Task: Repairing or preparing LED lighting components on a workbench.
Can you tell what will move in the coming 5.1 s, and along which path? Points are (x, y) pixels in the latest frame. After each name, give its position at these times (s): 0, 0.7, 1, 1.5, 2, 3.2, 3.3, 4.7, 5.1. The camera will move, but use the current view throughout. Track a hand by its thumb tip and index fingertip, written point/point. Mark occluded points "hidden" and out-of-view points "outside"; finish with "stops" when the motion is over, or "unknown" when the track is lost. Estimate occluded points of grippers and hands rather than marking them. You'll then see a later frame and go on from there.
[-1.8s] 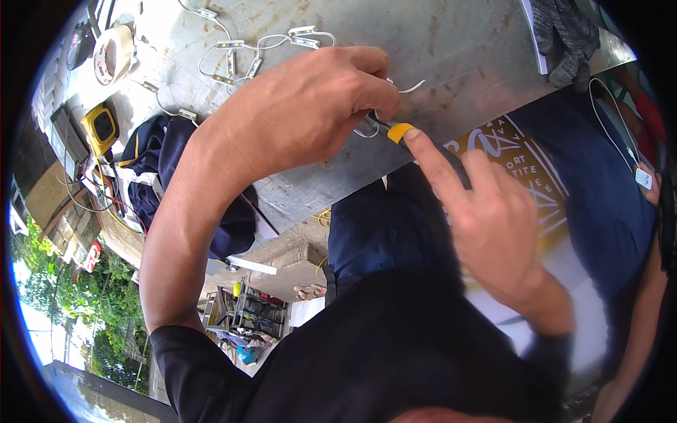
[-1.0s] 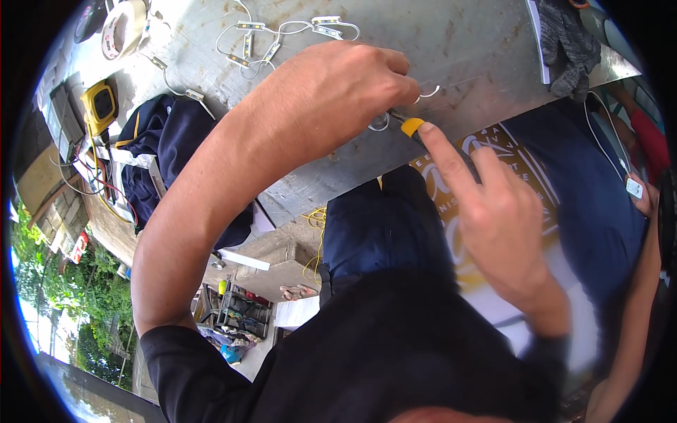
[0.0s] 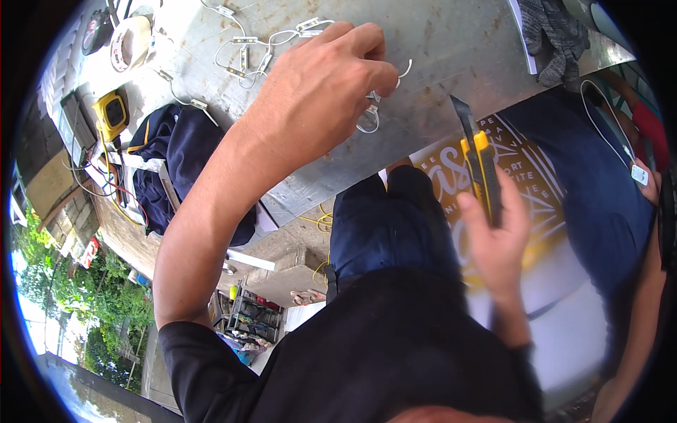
yellow and black utility knife: (480, 164) (445, 112) (430, 111) (428, 110) (360, 14) (398, 138) (399, 138) (423, 157) (468, 143)
white LED module string: (371, 106) (370, 103) (363, 115) (314, 166) (337, 124) (355, 120) (355, 120) (379, 128) (377, 133)
left hand: (361, 94)/(375, 84) (361, 109)/(371, 79) (352, 110)/(360, 88) (317, 176)/(285, 138) (337, 133)/(322, 117) (365, 136)/(359, 121) (366, 137)/(360, 122) (374, 140)/(371, 121) (368, 139)/(370, 124)
right hand: (461, 193)/(479, 158) (417, 138)/(435, 132) (407, 134)/(430, 124) (374, 163)/(371, 137) (340, 68)/(355, 54) (403, 136)/(399, 122) (405, 137)/(399, 124) (419, 162)/(412, 134) (478, 161)/(476, 124)

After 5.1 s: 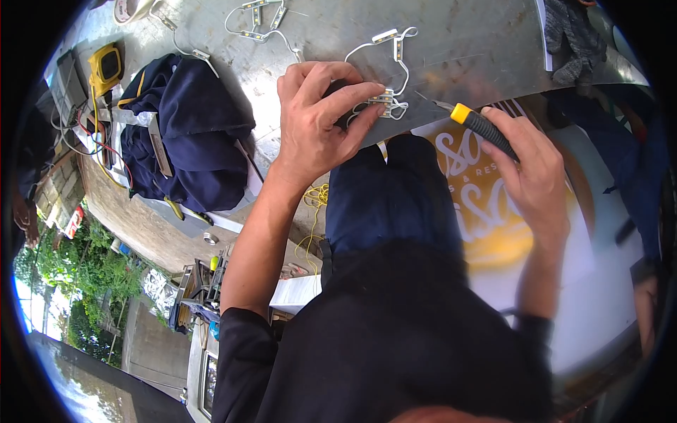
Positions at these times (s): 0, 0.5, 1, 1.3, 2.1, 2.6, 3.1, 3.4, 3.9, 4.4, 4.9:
yellow and black utility knife: (478, 124) (439, 118) (427, 119) (442, 117) (422, 116) (419, 114) (457, 123) (451, 131) (450, 138) (438, 133) (430, 133)
white LED module string: (385, 102) (387, 102) (385, 102) (387, 101) (386, 100) (386, 101) (383, 103) (382, 103) (383, 116) (381, 105) (383, 107)
left hand: (374, 107)/(380, 90) (371, 108)/(380, 84) (361, 111)/(380, 86) (371, 107)/(381, 85) (363, 113)/(377, 87) (367, 113)/(379, 87) (374, 119)/(381, 89) (380, 119)/(383, 88) (379, 131)/(377, 102) (371, 120)/(380, 92) (368, 124)/(380, 94)
right hand: (485, 144)/(489, 106) (480, 138)/(445, 100) (480, 139)/(438, 104) (487, 141)/(448, 101) (480, 140)/(437, 101) (477, 136)/(431, 98) (495, 147)/(464, 101) (490, 152)/(465, 109) (485, 158)/(462, 118) (486, 154)/(454, 117) (479, 155)/(445, 118)

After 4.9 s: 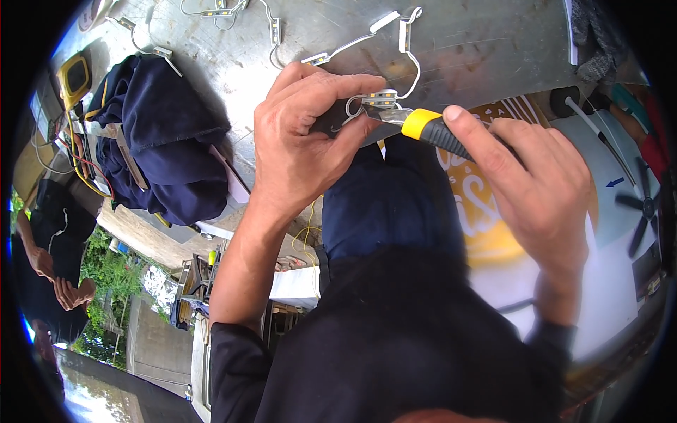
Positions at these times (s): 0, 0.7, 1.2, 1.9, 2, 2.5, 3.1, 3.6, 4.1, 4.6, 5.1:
yellow and black utility knife: (440, 132) (434, 124) (425, 116) (419, 118) (420, 117) (438, 120) (443, 120) (454, 124) (462, 127) stops
left hand: (364, 119)/(379, 84) (370, 116)/(384, 85) (357, 108)/(381, 76) (359, 110)/(380, 82) (362, 110)/(384, 82) (358, 108)/(375, 90) (361, 107)/(381, 80) (366, 107)/(380, 82) (372, 105)/(380, 81) (370, 102)/(386, 84) (419, 131)/(397, 127)
right hand: (496, 159)/(460, 115) (489, 152)/(451, 107) (486, 147)/(438, 96) (469, 158)/(423, 107) (470, 156)/(423, 104) (463, 156)/(411, 110) (481, 165)/(418, 108) (491, 164)/(433, 110) (496, 165)/(440, 112) (507, 161)/(441, 111) (507, 160)/(442, 109)

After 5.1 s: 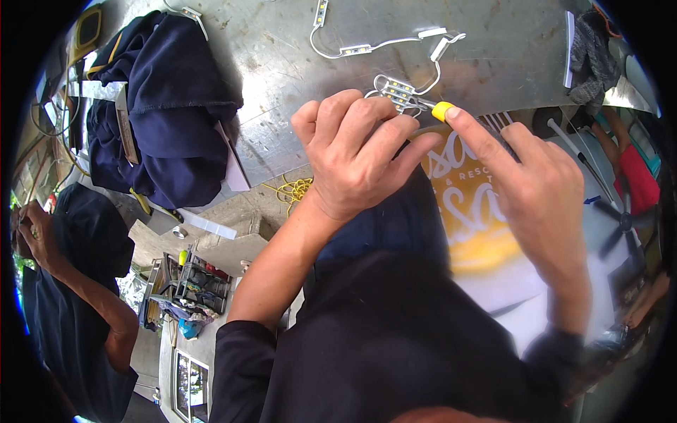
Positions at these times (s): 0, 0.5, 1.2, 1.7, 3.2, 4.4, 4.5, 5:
yellow and black utility knife: (472, 127) (469, 124) (466, 131) (473, 135) (486, 153) (619, 374) (626, 363) hidden
white LED module string: (398, 93) (398, 91) (395, 100) (396, 100) (420, 158) outside outside (567, 359)
left hand: (426, 132)/(410, 125) (409, 113)/(410, 107) (377, 100)/(392, 80) (372, 101)/(387, 87) (408, 146)/(403, 127) outside unknown
right hand: (505, 164)/(456, 112) (503, 162)/(455, 110) (495, 175)/(448, 114) (496, 174)/(459, 120) (426, 170)/(446, 146) (535, 416)/(595, 385) (554, 405)/(610, 365) (573, 402)/(627, 353)

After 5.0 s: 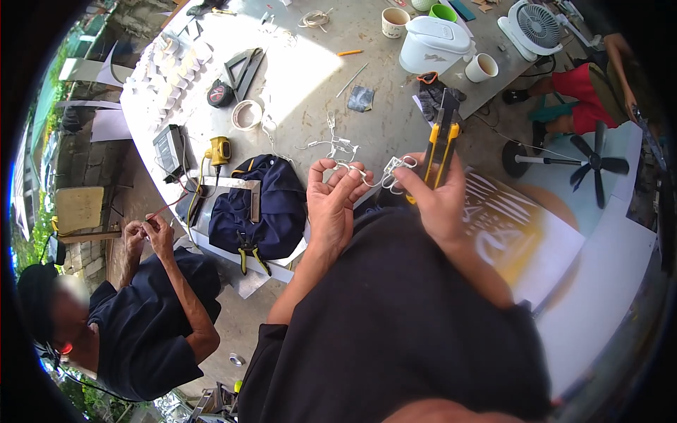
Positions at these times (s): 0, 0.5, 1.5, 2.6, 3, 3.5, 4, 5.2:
yellow and black utility knife: (440, 146) (425, 128) (434, 136) (394, 146) (383, 145) (368, 146) (369, 146) (405, 139)
white LED module string: (391, 172) (381, 171) (390, 172) (369, 162) (366, 170) (356, 161) (359, 161) (375, 161)
left hand: (351, 172)/(334, 160) (362, 383)/(280, 322) (381, 177)/(385, 174) (366, 158)/(361, 154) (368, 175)/(362, 157) (350, 164)/(344, 152) (357, 165)/(351, 158) (371, 169)/(366, 162)
right hand: (395, 171)/(416, 155) (385, 166)/(408, 151) (394, 171)/(416, 151) (378, 174)/(395, 159) (378, 169)/(393, 153) (365, 172)/(380, 151) (367, 171)/(378, 149) (394, 171)/(395, 159)

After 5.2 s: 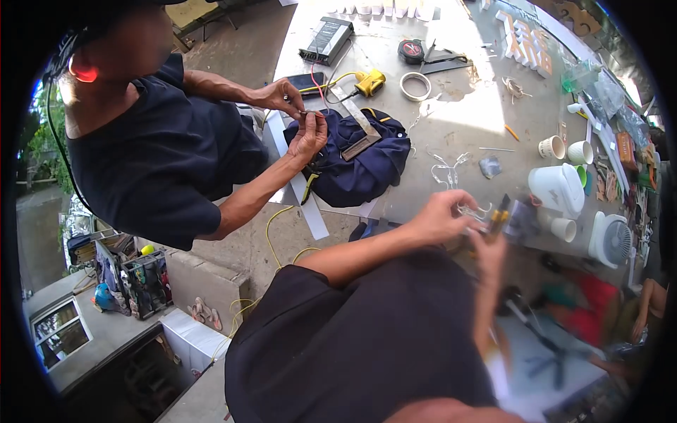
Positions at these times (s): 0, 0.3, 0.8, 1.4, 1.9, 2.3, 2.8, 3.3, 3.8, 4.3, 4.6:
yellow and black utility knife: (497, 220) (534, 214) (519, 214) (497, 220) (505, 214) (502, 213) (492, 204) (496, 207) stops
white LED module string: (472, 214) (487, 210) (479, 211) (463, 204) (470, 192) (470, 193) (462, 187) (466, 193) stops
left hand: (471, 217)/(472, 209) (479, 210)/(480, 202) (467, 206)/(471, 199) (447, 204)/(451, 197) (450, 205)/(459, 198) (454, 203)/(457, 187) (397, 199)/(394, 194) (292, 116)/(291, 112) (312, 80)/(318, 84) (321, 90)/(326, 84) (294, 98)/(298, 91)
right hand: (471, 231)/(478, 224) (512, 218)/(518, 213) (501, 214)/(505, 215) (475, 221)/(484, 219) (490, 219)/(500, 226) (489, 222)/(501, 224) (483, 212)/(498, 210) (488, 214)/(502, 212) stops

